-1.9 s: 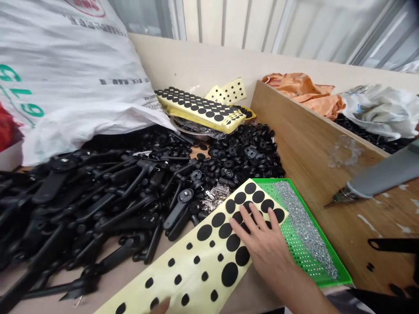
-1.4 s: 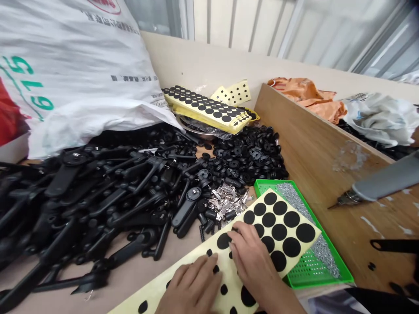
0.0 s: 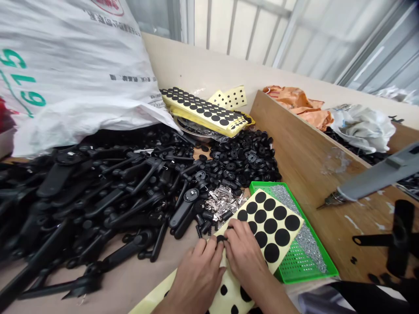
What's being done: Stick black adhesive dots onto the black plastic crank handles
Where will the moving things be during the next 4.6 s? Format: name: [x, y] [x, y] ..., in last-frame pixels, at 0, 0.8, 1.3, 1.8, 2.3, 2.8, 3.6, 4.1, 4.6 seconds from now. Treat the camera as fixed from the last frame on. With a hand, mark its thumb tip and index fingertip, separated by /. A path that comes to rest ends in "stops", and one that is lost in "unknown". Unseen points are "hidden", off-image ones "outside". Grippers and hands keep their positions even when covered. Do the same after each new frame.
black plastic crank handle: [184, 208] [184, 208] [190, 198] [222, 231] [213, 236] [214, 242] stops
black adhesive dot: [221, 239] [215, 257] [226, 244] [257, 222] [252, 232] [245, 235] [237, 236] stops
left hand: [216, 261]/[223, 244] [199, 246]/[208, 237] [191, 195]/[191, 183] [222, 229]/[230, 216] [217, 239]/[222, 219] [210, 247]/[227, 225] [204, 247]/[225, 225] [217, 236]/[224, 225] [220, 239]/[225, 231]
right hand: [231, 239]/[224, 244] [230, 255]/[226, 260] [230, 243]/[233, 247] [247, 229]/[246, 232] [242, 241]/[246, 245] [238, 243]/[241, 246] [235, 241]/[239, 246] stops

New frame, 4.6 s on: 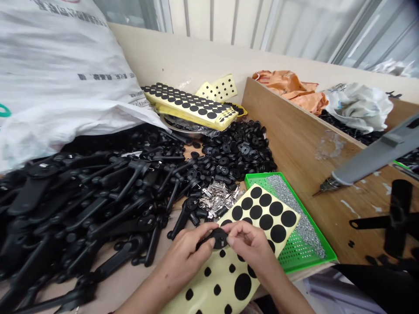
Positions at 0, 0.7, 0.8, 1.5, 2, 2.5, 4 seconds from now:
yellow sheet of black adhesive dots: [216, 267] [216, 267] [216, 267] [198, 307] [188, 289] [196, 267] [208, 280]
black plastic crank handle: [209, 239] [208, 242] [206, 242] outside hidden hidden hidden
black plastic crank handle: [183, 215] [183, 215] [183, 215] [183, 215] [183, 215] [183, 215] [190, 204]
black adhesive dot: [242, 286] [242, 286] [242, 286] [242, 286] [242, 286] [230, 277] [232, 280]
left hand: [213, 238]/[220, 228] [216, 238]/[220, 230] [215, 240]/[220, 232] outside outside outside/[225, 284] [187, 212]/[190, 198]
right hand: [227, 241]/[231, 243] [227, 235]/[218, 227] [225, 239]/[213, 231] [214, 282]/[202, 275] [229, 257]/[220, 255] [243, 279]/[230, 266] [242, 278]/[243, 283]

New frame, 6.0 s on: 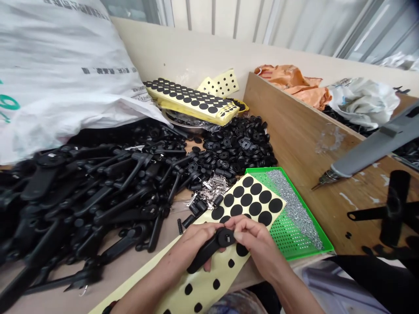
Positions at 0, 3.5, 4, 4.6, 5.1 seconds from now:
yellow sheet of black adhesive dots: [204, 266] [184, 267] [184, 254] [185, 252] [189, 258]
black adhesive dot: [231, 235] [231, 235] [231, 235] [226, 239] [223, 251]
left hand: [219, 225]/[229, 239] [233, 273]/[221, 252] [232, 264]/[228, 241] [229, 260]/[225, 247] [168, 208]/[176, 196]
right hand: [234, 234]/[238, 240] [232, 245]/[231, 233] [237, 233]/[229, 234] [233, 238]/[231, 248] [236, 247]/[232, 253]

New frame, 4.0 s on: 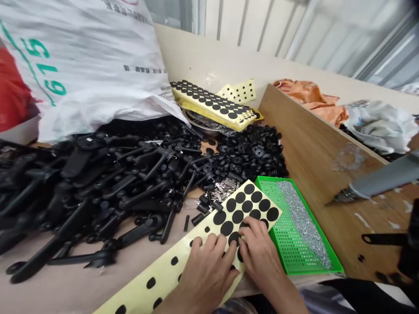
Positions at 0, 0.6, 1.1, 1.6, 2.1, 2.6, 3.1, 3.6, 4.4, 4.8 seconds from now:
yellow sheet of black adhesive dots: [200, 249] [202, 247] [217, 250] stops
black plastic crank handle: hidden hidden hidden [199, 171] [223, 237] [225, 241] [224, 240] [223, 241] stops
black adhesive dot: [234, 239] [233, 242] [230, 253] [238, 242] [246, 241] [236, 242] [234, 241] [233, 240] [231, 242] [231, 244]
left hand: [239, 268]/[235, 245] [235, 264]/[232, 250] [185, 203]/[192, 192] [192, 178]/[195, 159] [227, 251]/[237, 226] [226, 251]/[238, 232] [222, 250]/[233, 230] [216, 252]/[234, 229] [231, 243]/[235, 240] [232, 244]/[234, 243]
right hand: [245, 238]/[238, 237] [242, 242]/[240, 251] [244, 251]/[241, 256] [248, 241]/[250, 247] [256, 239]/[259, 243] [245, 241]/[250, 247] [245, 240]/[249, 246] [243, 240]/[247, 246] [239, 244]/[244, 250] [243, 238]/[238, 234]

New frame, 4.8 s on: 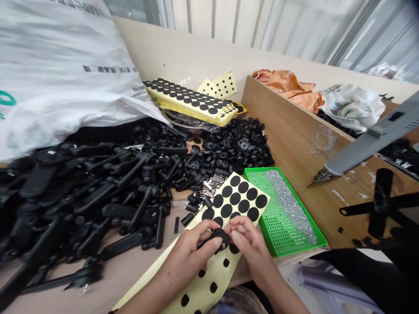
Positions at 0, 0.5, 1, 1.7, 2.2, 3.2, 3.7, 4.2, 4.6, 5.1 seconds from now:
yellow sheet of black adhesive dots: [200, 257] [200, 257] [187, 262] [191, 255] [192, 253] [208, 251] stops
black plastic crank handle: hidden hidden hidden hidden hidden [192, 168] [197, 196] [208, 234] [210, 235] [210, 239]
black adhesive dot: [234, 248] [234, 248] [234, 248] [231, 244] [232, 248] [213, 239] [235, 223] [228, 226] [226, 226] [225, 229]
right hand: [231, 231]/[227, 227] [237, 260]/[229, 247] [236, 244]/[230, 234] [241, 239]/[236, 246] [242, 250]/[239, 259] [228, 239]/[224, 241] [243, 223]/[243, 227] [237, 225]/[240, 231] [234, 225]/[238, 230] [233, 228]/[237, 232]

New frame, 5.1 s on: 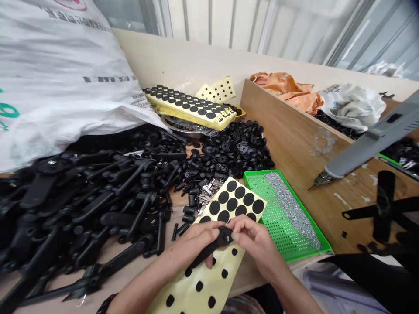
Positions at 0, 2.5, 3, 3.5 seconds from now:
black plastic crank handle: [209, 247] hidden hidden [235, 304]
black adhesive dot: [225, 236] hidden hidden [253, 279]

